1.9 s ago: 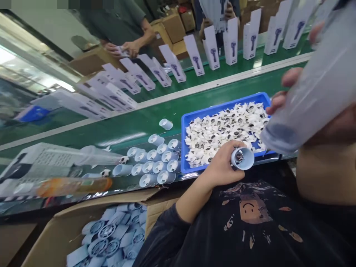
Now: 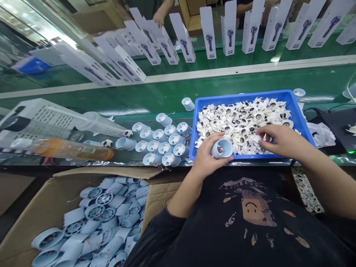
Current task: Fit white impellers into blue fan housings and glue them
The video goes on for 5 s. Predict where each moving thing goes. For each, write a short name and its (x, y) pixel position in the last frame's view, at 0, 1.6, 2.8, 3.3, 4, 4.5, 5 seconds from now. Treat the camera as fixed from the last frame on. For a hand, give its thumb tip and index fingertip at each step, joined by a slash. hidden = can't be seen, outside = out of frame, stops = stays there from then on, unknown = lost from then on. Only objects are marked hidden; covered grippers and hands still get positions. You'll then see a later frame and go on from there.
blue fan housing: hidden hidden hidden (47, 199) (277, 163) (277, 164) (211, 158)
left hand: (233, 157)/(223, 139) (133, 150)/(135, 159) unknown

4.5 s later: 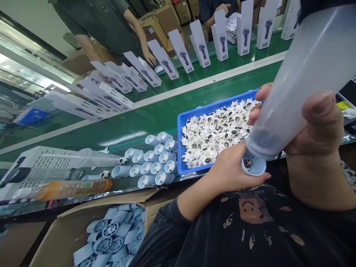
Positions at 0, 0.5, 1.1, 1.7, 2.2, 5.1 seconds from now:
blue fan housing: (254, 163) (196, 169) (179, 174) (183, 159) (188, 160) hidden
left hand: (263, 171)/(255, 151) (208, 174)/(200, 158) (192, 178)/(184, 161) (195, 164)/(179, 151) (197, 165)/(189, 151) unknown

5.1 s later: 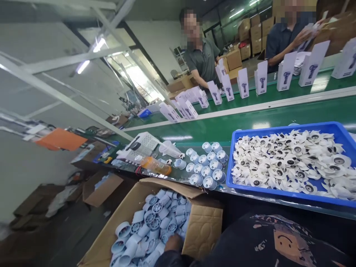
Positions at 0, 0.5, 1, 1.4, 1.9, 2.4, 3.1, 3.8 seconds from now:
blue fan housing: hidden hidden (311, 195) (340, 210) (323, 203) (232, 183) (234, 187) (263, 189)

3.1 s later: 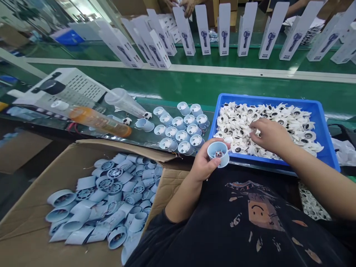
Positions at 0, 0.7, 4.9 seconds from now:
blue fan housing: (218, 154) (247, 157) hidden
left hand: (221, 161)/(222, 141) (252, 156)/(254, 142) (231, 133)/(224, 121)
right hand: (250, 134)/(248, 132) (244, 152)/(243, 152) unknown

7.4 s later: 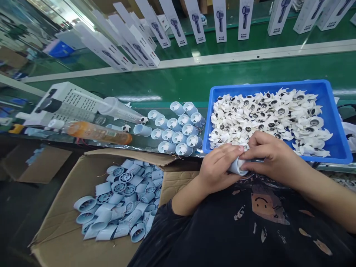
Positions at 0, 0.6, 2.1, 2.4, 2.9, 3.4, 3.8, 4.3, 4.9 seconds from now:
blue fan housing: (239, 165) (206, 98) (213, 88) stops
blue fan housing: hidden hidden hidden hidden hidden (284, 151) (313, 171) (293, 161) (232, 131)
left hand: (247, 168)/(251, 150) (216, 105)/(208, 83) unknown
right hand: (239, 161)/(242, 162) (288, 161)/(276, 159) unknown

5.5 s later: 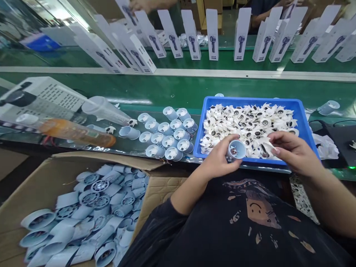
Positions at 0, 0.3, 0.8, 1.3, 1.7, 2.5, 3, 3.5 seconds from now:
blue fan housing: (236, 151) (234, 156) (233, 151) (198, 86) (213, 103) (236, 175) (245, 158) (240, 163)
white impeller: (268, 147) (240, 153) (237, 150) (198, 84) (214, 102) hidden hidden hidden
left hand: (241, 160)/(237, 136) (244, 165)/(241, 144) (239, 157)/(235, 135) (201, 91)/(199, 84) (216, 109)/(213, 92) (240, 181)/(239, 173) (250, 169)/(251, 149) (248, 176)/(250, 151)
right hand: (270, 147)/(265, 142) (242, 156)/(238, 151) (250, 163)/(245, 163) (279, 175)/(272, 169) (278, 171)/(272, 165) (247, 175)/(241, 176) (249, 157)/(249, 162) (248, 164)/(245, 166)

